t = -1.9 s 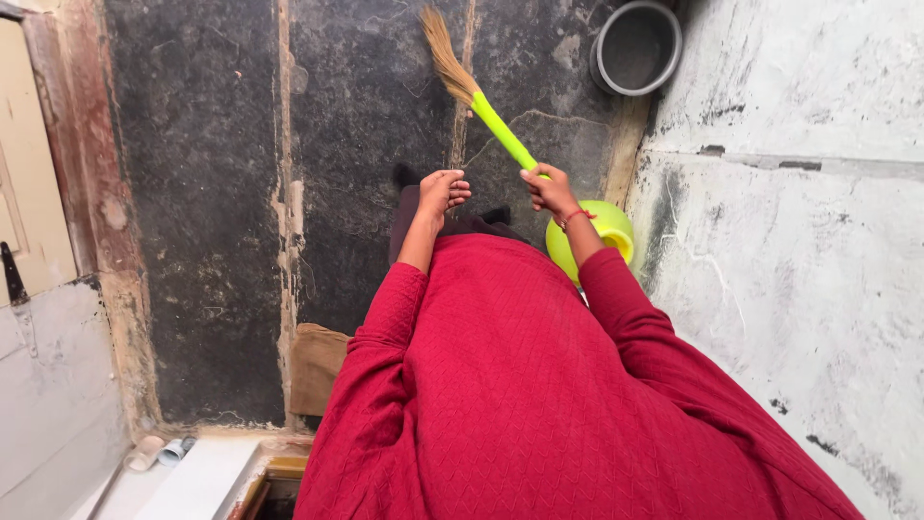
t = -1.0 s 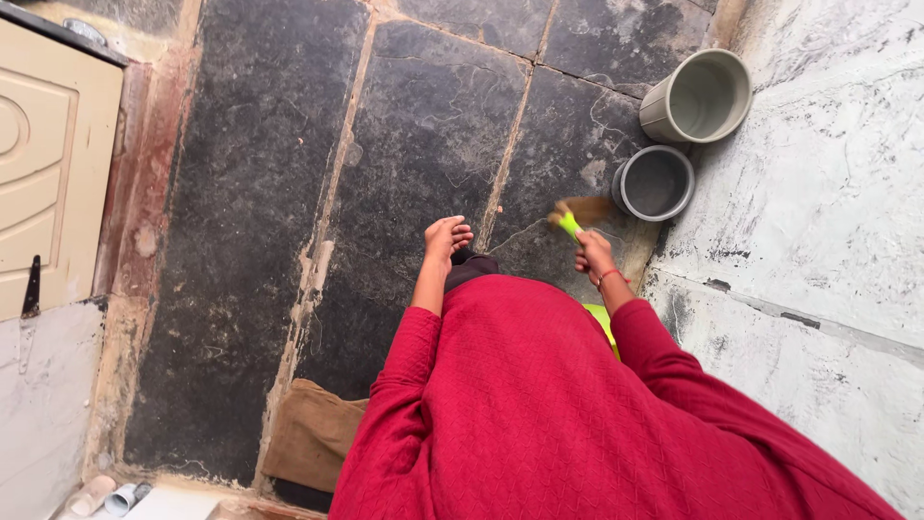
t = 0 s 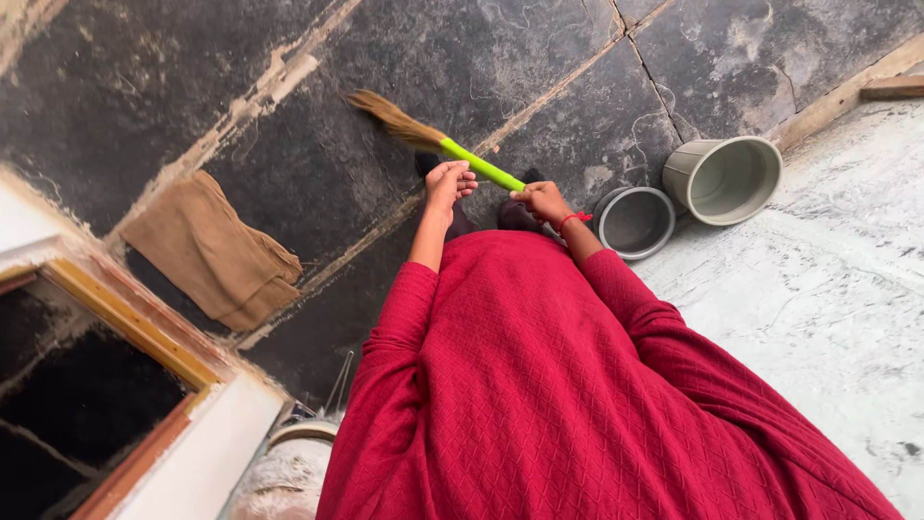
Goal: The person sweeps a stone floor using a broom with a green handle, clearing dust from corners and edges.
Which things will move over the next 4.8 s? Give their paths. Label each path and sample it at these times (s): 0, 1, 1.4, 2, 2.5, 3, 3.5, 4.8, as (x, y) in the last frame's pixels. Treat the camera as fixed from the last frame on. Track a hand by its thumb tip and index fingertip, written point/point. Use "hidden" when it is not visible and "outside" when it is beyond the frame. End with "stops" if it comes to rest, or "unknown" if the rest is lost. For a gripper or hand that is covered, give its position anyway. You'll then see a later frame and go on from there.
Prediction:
grass broom with green handle: (450, 146) (499, 114) (468, 172) (579, 82) (347, 147) (318, 208) (421, 99) (364, 76)
left hand: (464, 164)/(467, 167) (496, 193)/(498, 193) (484, 213)/(486, 212) (460, 197)/(463, 197) (389, 195)/(394, 195) (347, 220)/(354, 219) (357, 203)/(364, 202) (338, 143)/(360, 144)
right hand: (515, 194)/(529, 202) (552, 192)/(569, 194) (523, 177)/(535, 181) (568, 109)/(571, 116) (418, 201)/(426, 203) (374, 188)/(382, 188) (464, 118)/(470, 128) (407, 93)/(417, 71)

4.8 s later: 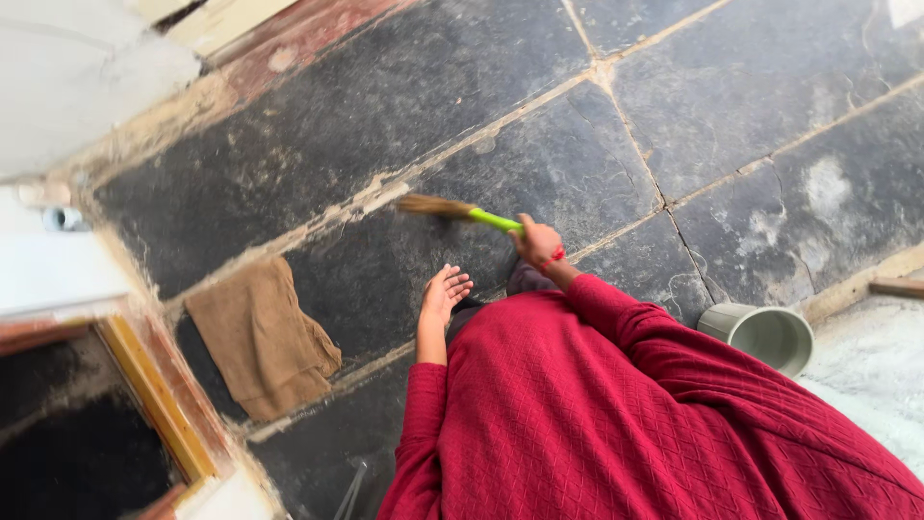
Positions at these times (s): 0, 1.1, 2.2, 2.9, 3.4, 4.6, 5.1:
grass broom with green handle: (478, 215) (428, 214) (564, 166) (402, 264) (472, 212) (432, 178) (501, 138)
left hand: (447, 262)/(461, 265) (463, 247)/(472, 250) (461, 268)/(469, 271) (449, 285)/(459, 286) (455, 282)/(464, 283) (478, 234)/(484, 236) (468, 194)/(473, 198)
right hand: (511, 233)/(521, 218) (490, 244)/(504, 239) (569, 198)/(573, 212) (489, 280)/(499, 276) (522, 232)/(516, 228) (492, 210)/(505, 214) (552, 151)/(557, 155)

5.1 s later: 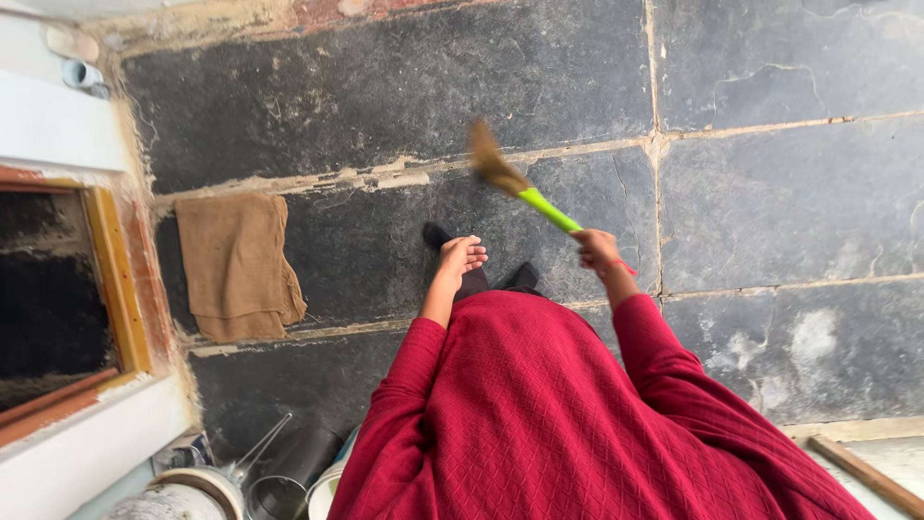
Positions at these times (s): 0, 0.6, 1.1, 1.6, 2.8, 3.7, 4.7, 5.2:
grass broom with green handle: (530, 196) (552, 145) (363, 89) outside outside outside outside outside
left hand: (476, 236)/(479, 240) (455, 225)/(461, 230) (419, 200)/(427, 204) (404, 169)/(412, 175) (462, 81)/(460, 79) (424, 109)/(432, 115) (426, 109)/(433, 108) (418, 115)/(422, 118)
right hand: (571, 231)/(574, 235) (540, 218)/(544, 220) (441, 179)/(458, 197) (461, 82)/(466, 109) (460, 118)/(467, 100) (408, 103)/(412, 83) (414, 108)/(424, 81) (470, 82)/(475, 86)

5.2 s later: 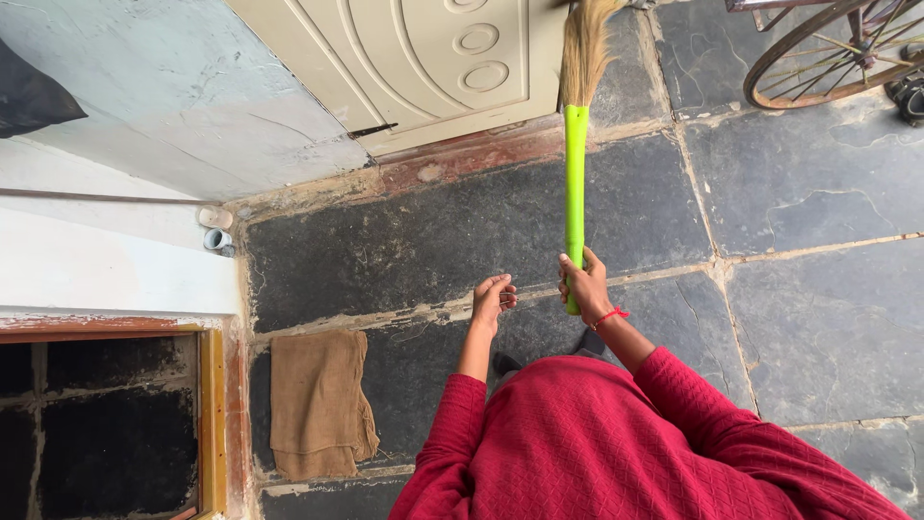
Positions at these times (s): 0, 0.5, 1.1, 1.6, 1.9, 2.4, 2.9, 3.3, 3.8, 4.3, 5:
grass broom with green handle: (576, 121) (434, 146) (576, 126) (420, 192) (471, 208) (592, 271) (509, 308) (513, 301) (672, 251) (530, 189) (516, 155)
left hand: (508, 277)/(510, 278) (507, 276)/(508, 276) (511, 278)/(512, 279) (504, 281)/(507, 281) (503, 282)/(505, 284) (519, 298)/(522, 300) (524, 305)/(526, 308) (530, 310)/(530, 312) (527, 299)/(528, 303) (542, 241)/(545, 250) (566, 196)/(568, 189)
right hand: (560, 256)/(562, 257) (513, 279)/(516, 254) (568, 271)/(576, 256) (513, 297)/(515, 276) (540, 300)/(541, 296) (595, 323)/(599, 324) (559, 340)/(550, 325) (558, 317)/(550, 314) (609, 276)/(611, 276) (598, 278)/(586, 243) (559, 208)/(558, 182)

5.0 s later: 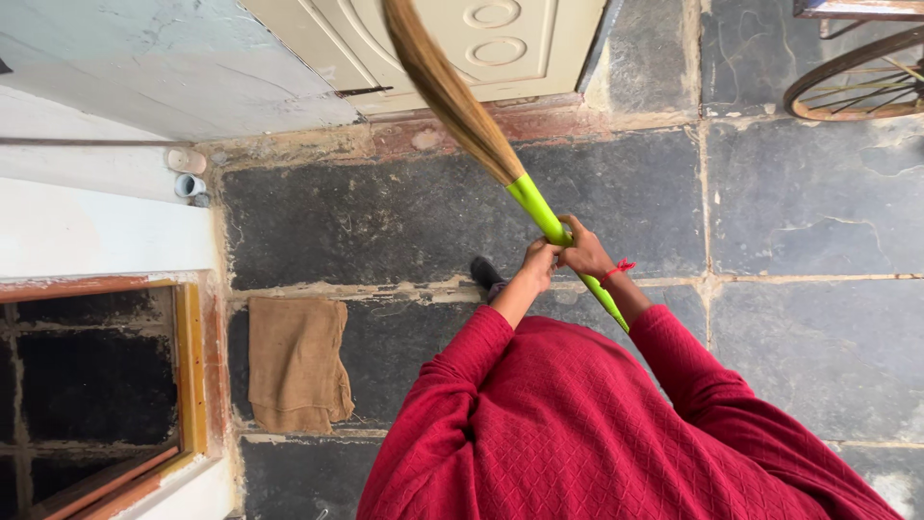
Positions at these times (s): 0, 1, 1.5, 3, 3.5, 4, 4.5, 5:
grass broom with green handle: (520, 185) (532, 159) (553, 156) (562, 166) (540, 167) (541, 165) (578, 172) (529, 195)
left hand: (568, 241)/(571, 232) (509, 179)/(511, 183) (497, 176)/(500, 180) (480, 177)/(482, 181) (477, 178)/(480, 181) (474, 192)/(476, 196) (468, 203)/(470, 208) (473, 225)/(474, 227)
right hand: (558, 254)/(561, 222) (553, 206)/(568, 193) (563, 204)/(578, 190) (560, 216)/(572, 208) (553, 212)/(567, 202) (544, 217)/(561, 206) (565, 221)/(575, 215) (538, 252)/(548, 243)

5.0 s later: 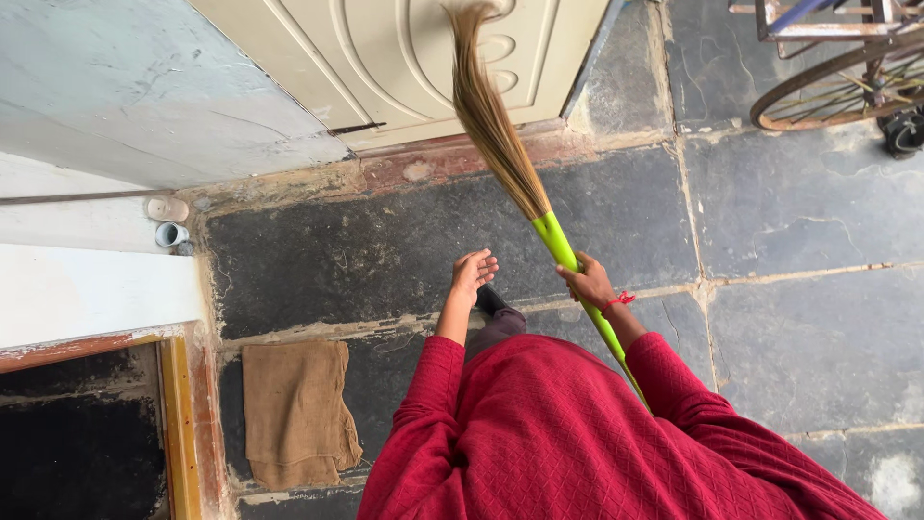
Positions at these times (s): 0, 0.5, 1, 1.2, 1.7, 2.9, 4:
grass broom with green handle: (543, 218) (563, 308) (565, 346) (619, 333) (504, 378) (597, 374) (539, 347)
left hand: (488, 252)/(489, 254) (523, 336)/(524, 336) (508, 378)/(509, 375) (489, 398)/(489, 395) (467, 482)/(470, 478) (509, 423)/(511, 421) (522, 384)/(520, 384)
right hand: (558, 272)/(565, 263) (576, 368)/(580, 354) (582, 391)/(583, 392) (601, 396)/(611, 387) (531, 460)/(535, 431) (561, 431)/(569, 427) (542, 391)/(543, 382)

